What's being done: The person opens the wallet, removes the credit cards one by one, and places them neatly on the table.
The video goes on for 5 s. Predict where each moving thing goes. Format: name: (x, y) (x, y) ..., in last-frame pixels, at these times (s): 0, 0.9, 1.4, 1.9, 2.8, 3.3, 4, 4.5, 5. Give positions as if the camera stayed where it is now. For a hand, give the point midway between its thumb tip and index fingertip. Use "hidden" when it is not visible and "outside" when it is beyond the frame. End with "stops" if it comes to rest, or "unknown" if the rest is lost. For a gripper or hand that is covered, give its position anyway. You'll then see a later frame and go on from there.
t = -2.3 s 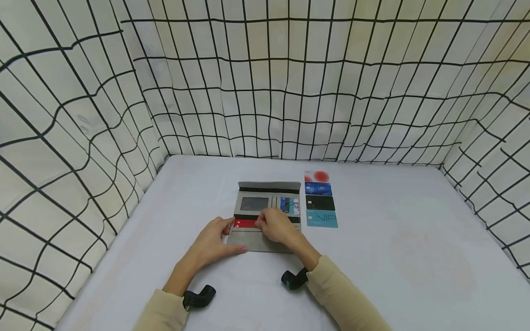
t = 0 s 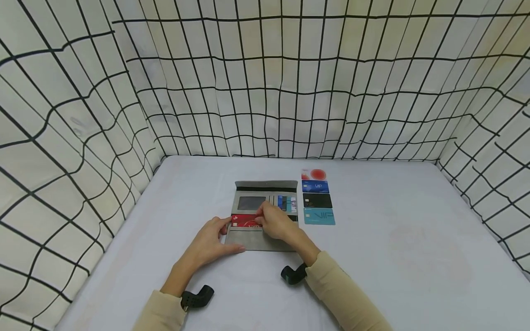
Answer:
red VIP card: (246, 222) (247, 219) (247, 218) (251, 214) (274, 214) (288, 220) (311, 225) (318, 229) (319, 234)
right hand: (246, 217) (247, 215) (248, 214) (252, 209) (274, 210) (289, 215) (311, 220) (319, 223) (321, 230)

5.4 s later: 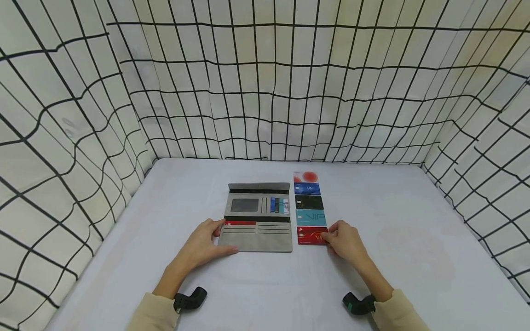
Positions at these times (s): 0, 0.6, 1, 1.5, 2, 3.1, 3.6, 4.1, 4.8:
right hand: (315, 234) (315, 236) (315, 236) (314, 237) (311, 231) (274, 217) (260, 217) (250, 219) (242, 221)

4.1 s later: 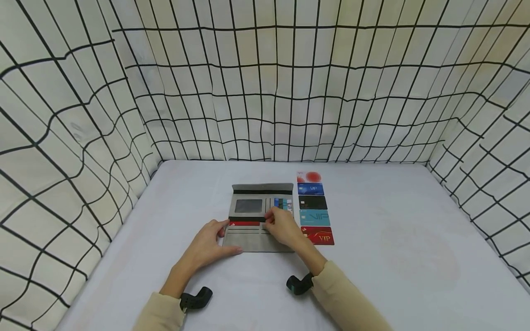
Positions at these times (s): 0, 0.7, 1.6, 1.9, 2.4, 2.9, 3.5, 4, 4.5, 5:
red VIP card: (244, 223) (244, 223) (243, 223) (243, 222) (244, 220) (244, 220) (245, 216) (246, 216) (249, 211) (261, 206)
right hand: (254, 220) (246, 221) (243, 222) (243, 223) (244, 218) (244, 217) (244, 213) (245, 215) (247, 215) (260, 203)

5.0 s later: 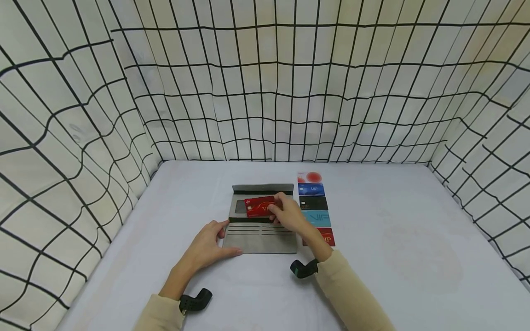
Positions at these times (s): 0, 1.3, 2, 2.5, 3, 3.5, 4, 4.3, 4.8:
red VIP card: (261, 207) (323, 181) (339, 178) (336, 178) stops
right hand: (260, 204) (324, 183) (339, 180) (336, 179) stops

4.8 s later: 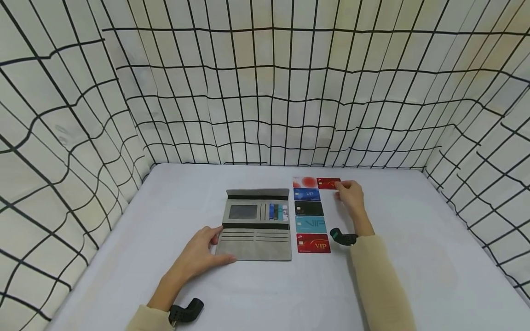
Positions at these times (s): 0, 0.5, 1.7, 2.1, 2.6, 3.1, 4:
right hand: (329, 183) (313, 183) (265, 201) (261, 206) (261, 205) stops

